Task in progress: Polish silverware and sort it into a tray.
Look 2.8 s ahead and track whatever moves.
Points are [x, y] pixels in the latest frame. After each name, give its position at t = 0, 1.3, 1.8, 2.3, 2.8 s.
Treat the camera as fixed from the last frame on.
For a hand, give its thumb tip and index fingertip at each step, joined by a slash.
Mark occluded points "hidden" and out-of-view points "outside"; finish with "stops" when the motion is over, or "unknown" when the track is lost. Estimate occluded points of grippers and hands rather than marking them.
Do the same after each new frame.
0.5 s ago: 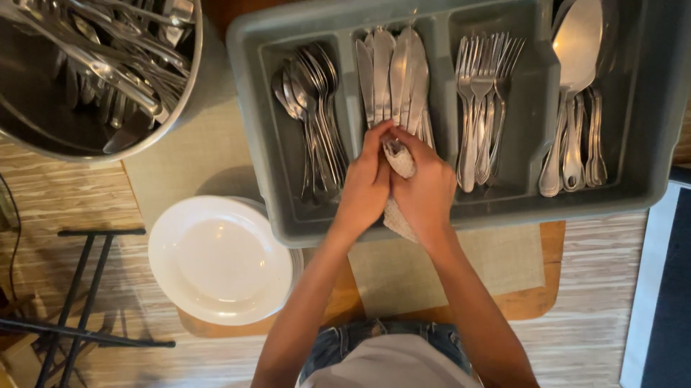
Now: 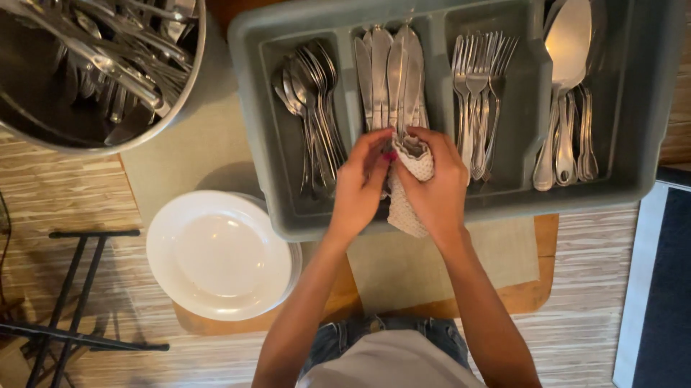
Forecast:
light gray polishing cloth: [409, 181] [240, 269] [192, 220] [186, 164] [141, 107]
left hand: [386, 158]/[391, 132] [221, 261]/[233, 259] [156, 217]/[163, 207] [98, 181]/[106, 174] [84, 117]/[46, 86]
right hand: [400, 157]/[413, 129] [219, 268]/[215, 220] [209, 217]/[158, 178] [194, 159]/[150, 141] [116, 129]/[55, 69]

